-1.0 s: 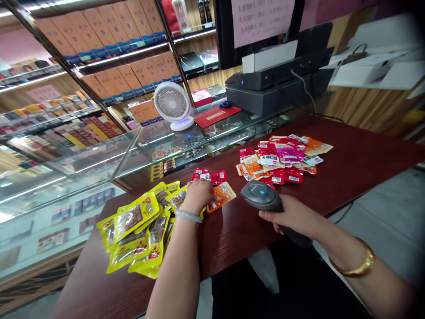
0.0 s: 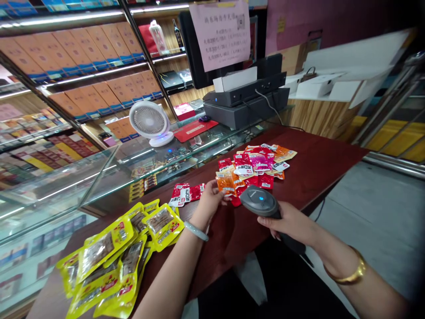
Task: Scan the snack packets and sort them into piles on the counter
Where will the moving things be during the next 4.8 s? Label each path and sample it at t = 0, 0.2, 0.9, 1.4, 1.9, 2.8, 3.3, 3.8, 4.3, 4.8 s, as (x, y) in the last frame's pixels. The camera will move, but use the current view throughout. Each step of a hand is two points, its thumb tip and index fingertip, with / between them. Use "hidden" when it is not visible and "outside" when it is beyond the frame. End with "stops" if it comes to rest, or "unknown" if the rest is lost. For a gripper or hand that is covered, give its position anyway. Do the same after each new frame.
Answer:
grey barcode scanner: (263, 204) (265, 203) (247, 209) (234, 199) (237, 203) (250, 206) (242, 207) (242, 194) (257, 197) (263, 196)
red and white snack packet: (194, 193) (194, 193) (196, 193) (206, 193) (210, 182) (240, 180) (240, 180) (240, 180) (240, 180) hidden
red and white snack packet: (179, 195) (179, 195) (179, 195) (179, 195) (179, 195) (179, 195) (190, 191) (217, 192) (223, 187) (232, 172)
left hand: (229, 189)/(222, 181) (240, 187)/(234, 177) (197, 196)/(189, 187) (202, 193)/(201, 188) (209, 185)/(206, 181) (199, 186)/(200, 180) (192, 196)/(183, 181) (214, 195)/(216, 184) (220, 188)/(218, 175) (235, 178)/(236, 173)
right hand: (255, 220)/(258, 217) (257, 219)/(258, 217) (241, 226)/(248, 224) (226, 215)/(231, 211) (231, 220)/(237, 218) (242, 221)/(250, 221) (236, 223)/(244, 223) (235, 209)/(240, 208) (250, 212)/(255, 212) (257, 211)/(260, 212)

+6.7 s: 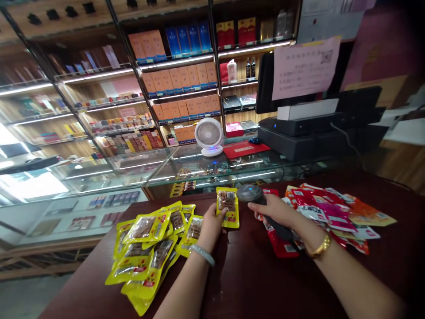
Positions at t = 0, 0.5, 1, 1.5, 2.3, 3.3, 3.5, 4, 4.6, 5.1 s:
grey barcode scanner: (253, 195) (253, 198) (249, 203) (244, 211) (248, 205) (244, 210) (245, 209) (245, 210) (242, 217) (247, 209)
yellow snack packet: (228, 206) (239, 210) (241, 221) (241, 221) (241, 221) hidden hidden hidden hidden hidden
yellow snack packet: (192, 234) (192, 234) (199, 242) (209, 234) (229, 230) (251, 237) stops
yellow snack packet: hidden hidden hidden hidden (185, 225) (185, 225) (191, 214) (197, 213) (220, 206) (236, 218)
left hand: (226, 209)/(225, 207) (239, 215)/(240, 206) (202, 221)/(194, 216) (205, 213)/(202, 212) (221, 209)/(216, 207) (216, 213)/(211, 200) (205, 211)/(198, 204) (204, 215)/(184, 198) (218, 199)/(218, 202) (233, 207)/(232, 205)
right hand: (246, 204)/(255, 210) (246, 207)/(254, 212) (244, 212)/(251, 216) (240, 224)/(251, 227) (243, 216)/(254, 221) (241, 222)/(250, 225) (242, 222)/(249, 225) (241, 224)/(248, 225) (239, 232)/(248, 231) (244, 222)/(253, 225)

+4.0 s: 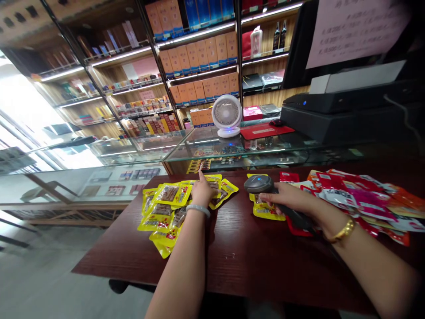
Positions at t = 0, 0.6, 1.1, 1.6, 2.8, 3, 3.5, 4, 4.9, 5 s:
grey barcode scanner: (261, 185) (258, 191) (264, 183) (263, 185) (258, 191) (259, 191) (255, 192) (214, 201) (229, 193) (230, 192)
yellow snack packet: (212, 184) (235, 179) (251, 192) (271, 217) (271, 217) (271, 217) (271, 217) hidden hidden hidden
yellow snack packet: (224, 191) (224, 191) (224, 191) (227, 190) (250, 198) (255, 200) hidden hidden hidden hidden
yellow snack packet: (173, 193) (173, 193) (173, 193) (173, 193) (173, 193) (173, 193) (173, 193) (173, 199) (209, 179) (212, 179)
left hand: (217, 189)/(199, 173) (233, 174)/(233, 178) (248, 182)/(247, 181) (221, 185)/(220, 180) unknown
right hand: (256, 197)/(263, 200) (254, 203)/(263, 204) (260, 195)/(268, 200) (259, 196)/(271, 203) (258, 205)/(265, 208) (260, 204)/(269, 210) (255, 204)/(263, 212) (209, 212)/(223, 221) (223, 204)/(233, 213) (224, 203)/(234, 211)

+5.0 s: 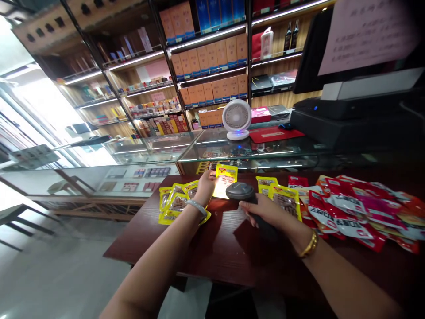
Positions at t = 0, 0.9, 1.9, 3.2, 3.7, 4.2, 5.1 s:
grey barcode scanner: (242, 193) (244, 193) (238, 200) (245, 190) (248, 187) (248, 188) (237, 201)
yellow snack packet: hidden (196, 193) (227, 183) (243, 205) (243, 205) hidden hidden
yellow snack packet: hidden hidden hidden (216, 184) (234, 192) hidden hidden
yellow snack packet: hidden hidden hidden hidden (181, 209) (181, 209) (195, 209)
left hand: (222, 178)/(217, 175) (197, 189)/(187, 187) (223, 178)/(218, 176) (217, 178)/(210, 174) (232, 182)/(227, 181) unknown
right hand: (237, 203)/(245, 211) (238, 202)/(248, 212) (234, 211)/(241, 216) (240, 198)/(248, 207) (243, 194)/(251, 205) (242, 196)/(252, 208) (233, 215)/(240, 221)

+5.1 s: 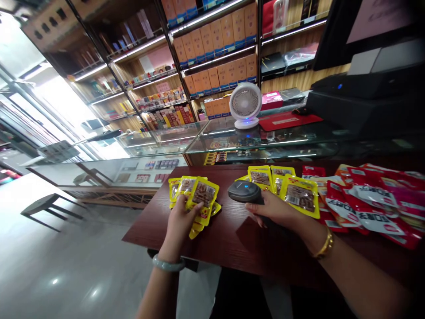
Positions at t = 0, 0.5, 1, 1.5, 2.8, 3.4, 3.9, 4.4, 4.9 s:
grey barcode scanner: (246, 192) (248, 190) (258, 181) (249, 193) (253, 188) (247, 196) (245, 203) (263, 178) (260, 181)
yellow snack packet: (203, 199) (225, 192) (248, 195) hidden hidden hidden hidden hidden hidden
yellow snack packet: hidden (199, 211) (199, 211) (203, 206) (234, 193) hidden hidden hidden hidden
yellow snack packet: hidden hidden (212, 212) (212, 212) (212, 212) (207, 212) (218, 215) (255, 195) (254, 197)
left hand: (201, 204)/(190, 203) (219, 194)/(214, 193) (250, 200)/(252, 194) (204, 211)/(189, 207) (258, 202)/(265, 199) (208, 214)/(197, 206) (212, 208)/(208, 201) (244, 188)/(241, 177) (234, 182)/(234, 174)
right hand: (242, 206)/(250, 212) (243, 203)/(247, 209) (252, 191)/(261, 200) (244, 204)/(254, 210) (250, 198)/(258, 208) (245, 208)/(254, 215) (244, 216)/(255, 222) (258, 189)/(267, 199) (255, 190)/(266, 201)

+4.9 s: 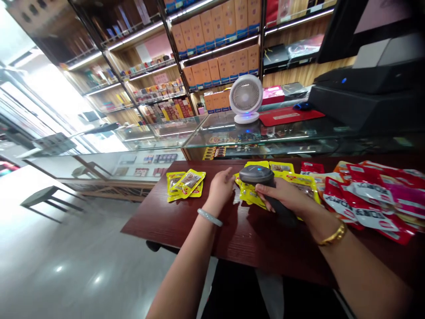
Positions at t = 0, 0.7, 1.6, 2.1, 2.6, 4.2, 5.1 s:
grey barcode scanner: (258, 176) (250, 184) stops
yellow snack packet: (190, 182) (205, 186) (229, 195) (246, 202) (246, 202) hidden hidden
yellow snack packet: (197, 189) (197, 189) (197, 189) (196, 181) (204, 187) hidden (247, 200)
yellow snack packet: (175, 183) (175, 183) (175, 183) (175, 183) (175, 183) (175, 183) (212, 183)
left hand: (232, 177)/(232, 169) (206, 190)/(196, 184) unknown
right hand: (253, 186)/(263, 196) (246, 196)/(256, 204) stops

